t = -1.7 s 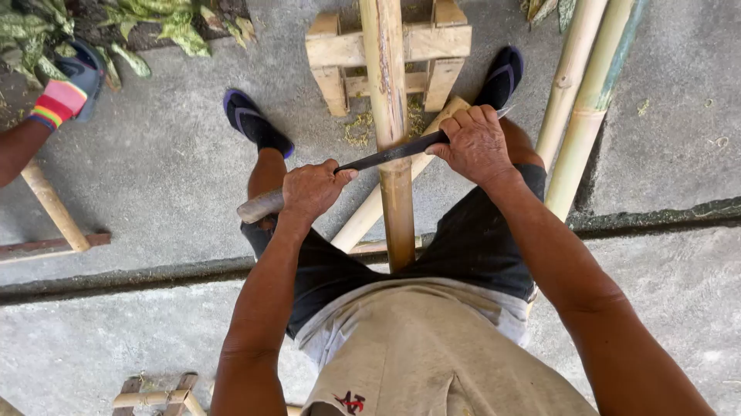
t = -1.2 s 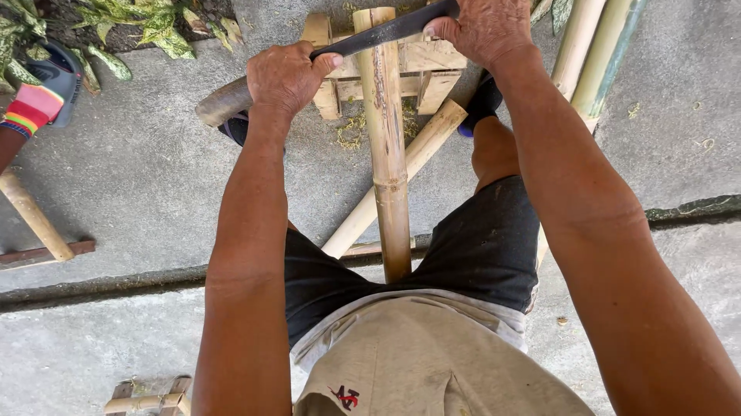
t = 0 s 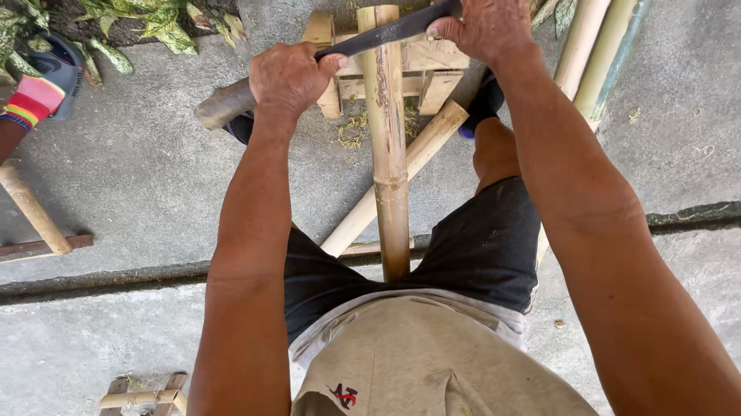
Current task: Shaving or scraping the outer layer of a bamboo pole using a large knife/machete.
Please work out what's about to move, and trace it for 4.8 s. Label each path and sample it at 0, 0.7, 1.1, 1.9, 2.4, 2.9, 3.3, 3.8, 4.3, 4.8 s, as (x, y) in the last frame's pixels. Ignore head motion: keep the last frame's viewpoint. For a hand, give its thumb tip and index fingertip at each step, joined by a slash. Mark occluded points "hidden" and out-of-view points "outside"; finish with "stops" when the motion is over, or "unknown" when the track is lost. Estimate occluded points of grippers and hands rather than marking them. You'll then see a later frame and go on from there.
dark-bladed machete with wooden handle: (370, 39) (374, 55) (372, 50) (366, 91) (373, 62) (373, 67) (367, 98) (365, 105) (370, 89) (366, 96)
left hand: (348, 58)/(314, 66) (355, 77)/(318, 94) (354, 72)/(317, 89) (353, 91)/(317, 102) (351, 86)/(317, 101) (347, 88)/(316, 102) (346, 113)/(315, 127) (352, 104)/(318, 122) (349, 101)/(319, 110) (352, 108)/(321, 117)

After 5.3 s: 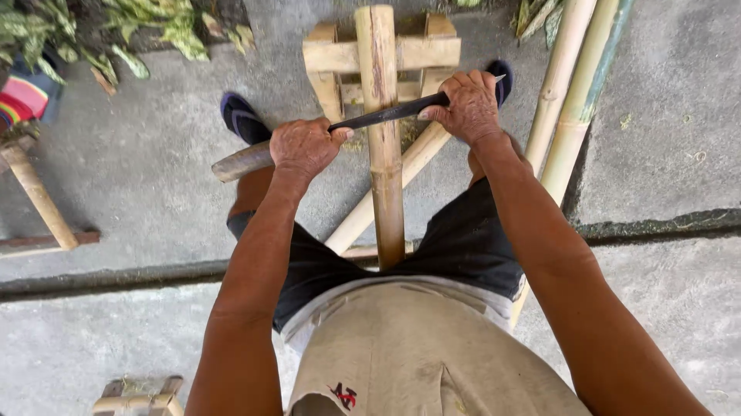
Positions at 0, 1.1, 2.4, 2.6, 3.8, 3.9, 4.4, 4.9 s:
dark-bladed machete with wooden handle: (360, 121) (363, 117) (367, 100) (364, 105) (365, 167) (362, 152) (362, 153) (366, 147)
left hand: (351, 131)/(326, 137) (348, 129)/(319, 141) (347, 118)/(321, 132) (345, 114)/(321, 122) (351, 163)/(325, 172) (352, 166)/(327, 170) (352, 161)/(323, 170) (354, 166)/(325, 176)
right hand: (419, 118)/(444, 94) (415, 111)/(444, 93) (417, 97)/(447, 75) (414, 103)/(444, 75) (420, 154)/(449, 142) (421, 147)/(448, 136) (417, 147)/(443, 133) (417, 145)/(445, 129)

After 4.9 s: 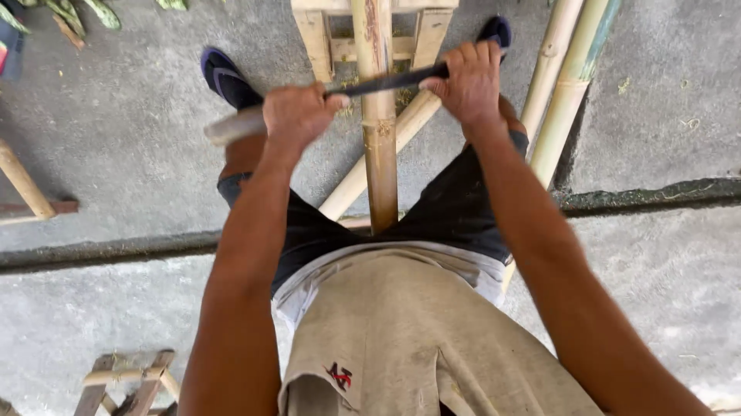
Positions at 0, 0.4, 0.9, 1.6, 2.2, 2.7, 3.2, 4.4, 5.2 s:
dark-bladed machete with wooden handle: (361, 89) (361, 111) (361, 108) (370, 55) (364, 74) (366, 88) (367, 70) (366, 94) (362, 98)
left hand: (349, 108)/(317, 122) (346, 109)/(322, 112) (346, 105)/(318, 115) (343, 81)/(315, 95) (344, 92)/(317, 102) (343, 93)/(319, 98) (346, 80)/(316, 96) (345, 100)/(318, 107) (352, 113)/(327, 118)
right hand: (417, 87)/(447, 70) (418, 109)/(441, 91) (426, 100)/(446, 84) (428, 54)/(448, 31) (426, 78)/(446, 59) (424, 73)/(444, 57) (426, 59)/(446, 49) (426, 82)/(443, 63) (430, 94)/(438, 73)

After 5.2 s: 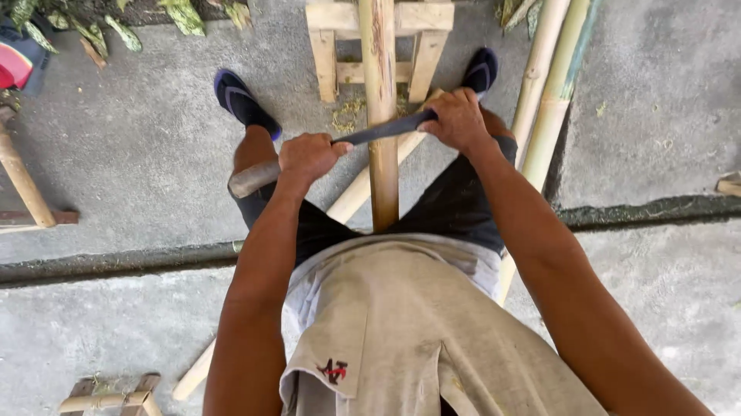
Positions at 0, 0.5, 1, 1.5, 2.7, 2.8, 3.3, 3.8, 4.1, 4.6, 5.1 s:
dark-bladed machete with wooden handle: (360, 138) (351, 170) (358, 148) (360, 98) (362, 28) (363, 36) (362, 43) (362, 50) (360, 37) (365, 51) (369, 34)
left hand: (352, 149)/(329, 154) (319, 219)/(302, 193) (324, 178)/(298, 161) (320, 120)/(298, 112) (302, 50)/(290, 44) (302, 42)/(290, 40) (302, 45)/(289, 47) (304, 50)/(287, 48) (299, 46)/(282, 43) (306, 89)/(285, 70) (308, 60)/(292, 58)
right hand: (419, 136)/(425, 119) (411, 156)/(422, 137) (426, 123)/(436, 106) (420, 77)/(437, 64) outside/(456, 25) outside/(455, 27) outside/(456, 30) (449, 4)/(456, 41) outside/(457, 21) (426, 33)/(444, 14) (421, 20)/(442, 1)

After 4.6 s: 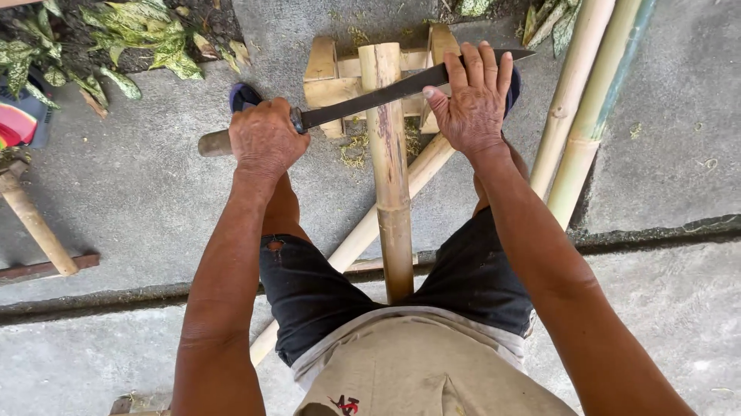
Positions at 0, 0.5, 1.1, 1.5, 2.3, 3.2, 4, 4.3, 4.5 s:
dark-bladed machete with wooden handle: (366, 102) (370, 82) (367, 83) (370, 80) (368, 92) (368, 105) (368, 112) (367, 114) (367, 81)
left hand: (306, 141)/(283, 123) (306, 113)/(290, 111) (305, 109)/(292, 104) (304, 111)/(294, 106) (306, 106)/(292, 102) (306, 120)/(294, 110) (303, 131)/(291, 126) (301, 134)/(289, 127) (299, 125)/(289, 119)
right hand: (431, 86)/(453, 55) (425, 70)/(452, 37) (426, 70)/(452, 37) unknown

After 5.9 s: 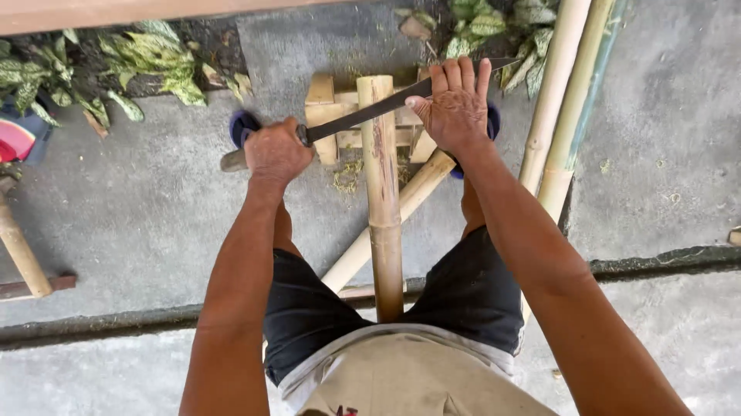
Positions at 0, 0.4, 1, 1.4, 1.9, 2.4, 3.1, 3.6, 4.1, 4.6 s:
dark-bladed machete with wooden handle: (369, 113) (370, 111) (376, 106) (371, 112) (368, 127) (368, 105) (368, 108) (370, 121) (368, 103) (372, 82)
left hand: (303, 133)/(295, 126) (306, 138)/(297, 133) (304, 129)/(294, 122) (303, 137)/(295, 133) (304, 135)/(289, 136) (304, 124)/(296, 115) (305, 122)/(294, 121) (309, 130)/(295, 125) (306, 125)/(300, 120) (309, 113)/(303, 105)
right hand: (412, 96)/(438, 69) (406, 97)/(436, 60) (411, 87)/(441, 51) (420, 96)/(446, 57) (417, 115)/(444, 75) (422, 88)/(451, 57) (421, 94)/(449, 63) (421, 109)/(448, 75) (428, 93)/(454, 61) (434, 85)/(456, 55)

